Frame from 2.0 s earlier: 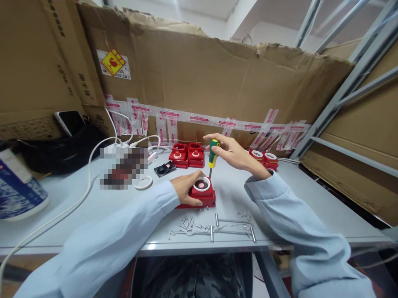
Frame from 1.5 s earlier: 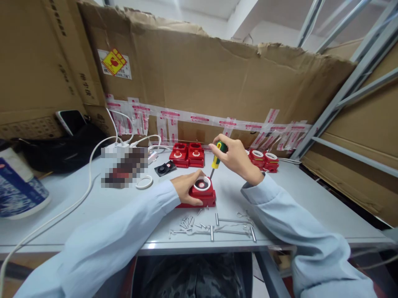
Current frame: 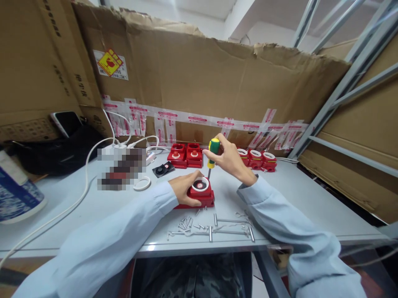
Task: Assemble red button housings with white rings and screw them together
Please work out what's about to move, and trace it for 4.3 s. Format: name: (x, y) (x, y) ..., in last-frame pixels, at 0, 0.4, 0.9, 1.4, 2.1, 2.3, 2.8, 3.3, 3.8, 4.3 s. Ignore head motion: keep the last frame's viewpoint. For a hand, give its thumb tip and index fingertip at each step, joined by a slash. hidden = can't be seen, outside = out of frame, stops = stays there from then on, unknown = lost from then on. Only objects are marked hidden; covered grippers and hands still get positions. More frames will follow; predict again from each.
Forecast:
green and yellow screwdriver: (211, 159) (212, 163) (212, 160) (211, 160) (212, 160) (211, 159) (214, 160) (213, 160) (213, 161) (226, 172)
right hand: (205, 152)/(211, 146) (214, 160)/(204, 149) (212, 158)/(206, 143) (209, 160)/(203, 144) (209, 160)/(210, 149) (206, 153)/(211, 145) (210, 158)/(213, 147) (211, 159)/(207, 147) (207, 153)/(216, 149) (221, 160)/(231, 154)

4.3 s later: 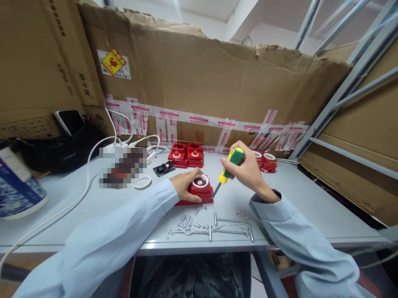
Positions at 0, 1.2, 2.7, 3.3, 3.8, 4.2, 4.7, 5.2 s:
green and yellow screwdriver: (227, 172) (219, 185) (222, 182) (226, 180) (224, 183) (217, 187) stops
left hand: (201, 201)/(204, 177) (202, 200)/(203, 177) (206, 205)/(202, 175) (201, 198)/(203, 175) (196, 200)/(204, 174) (192, 201)/(204, 175) (189, 204)/(204, 175) (191, 208)/(204, 175)
right hand: (222, 160)/(232, 154) (213, 180)/(220, 174) (219, 173)/(230, 171) (223, 171)/(235, 168) (219, 175)/(230, 172) (214, 178)/(224, 174) stops

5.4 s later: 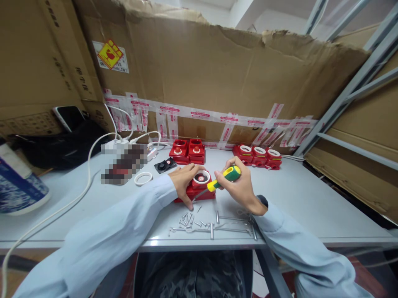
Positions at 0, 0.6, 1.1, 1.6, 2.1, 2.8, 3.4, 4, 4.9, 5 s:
green and yellow screwdriver: (218, 182) (241, 168) (233, 169) (222, 165) stops
left hand: (192, 210)/(205, 172) (199, 200)/(207, 173) stops
right hand: (215, 176)/(227, 171) (237, 157)/(248, 156) (227, 158)/(237, 154) (215, 158)/(218, 145) (216, 157)/(216, 145) (219, 163)/(216, 145) (221, 155)/(213, 144) (214, 158)/(213, 146) (213, 155)/(220, 153) (212, 156)/(216, 150)

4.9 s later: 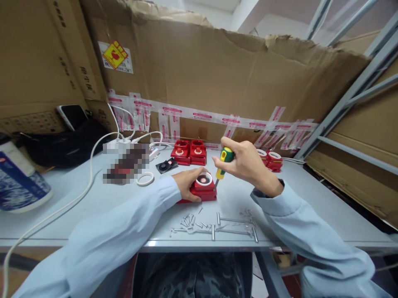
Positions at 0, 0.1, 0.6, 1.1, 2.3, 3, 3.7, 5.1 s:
left hand: (199, 200)/(208, 175) (200, 200)/(209, 175) (200, 200)/(208, 175) (199, 201)/(208, 175) (200, 200)/(208, 175) (199, 200)/(208, 175) (199, 200)/(208, 174) (201, 194)/(206, 166)

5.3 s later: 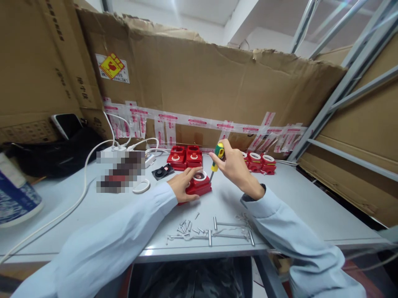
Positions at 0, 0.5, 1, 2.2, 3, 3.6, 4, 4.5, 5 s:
green and yellow screwdriver: (216, 161) (215, 151) (218, 144) (212, 185) (226, 171) (223, 173) (223, 172) (223, 173) (219, 176)
right hand: (212, 153)/(216, 147) (209, 145)/(214, 139) (213, 137)/(218, 133) (209, 178)/(214, 172) (228, 162)/(234, 155) (224, 165)/(229, 157) (224, 165)/(230, 158) (224, 166)/(229, 158) (220, 168)/(225, 162)

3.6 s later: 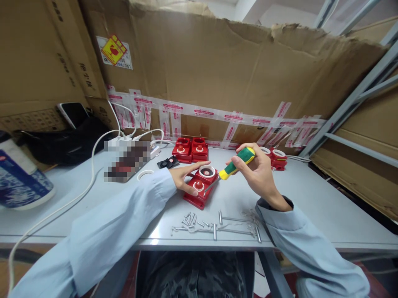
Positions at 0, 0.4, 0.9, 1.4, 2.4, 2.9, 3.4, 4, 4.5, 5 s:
green and yellow screwdriver: (231, 168) (231, 167) (231, 167) (227, 171) (211, 172) (209, 170) (211, 169) stops
right hand: (233, 159)/(238, 151) (232, 160)/(239, 151) (232, 160)/(239, 152) (229, 163)/(233, 156) (213, 168)/(204, 152) (199, 161)/(199, 148) (208, 163)/(207, 156) (202, 161)/(205, 151) (208, 174)/(200, 155) (205, 171)/(208, 156)

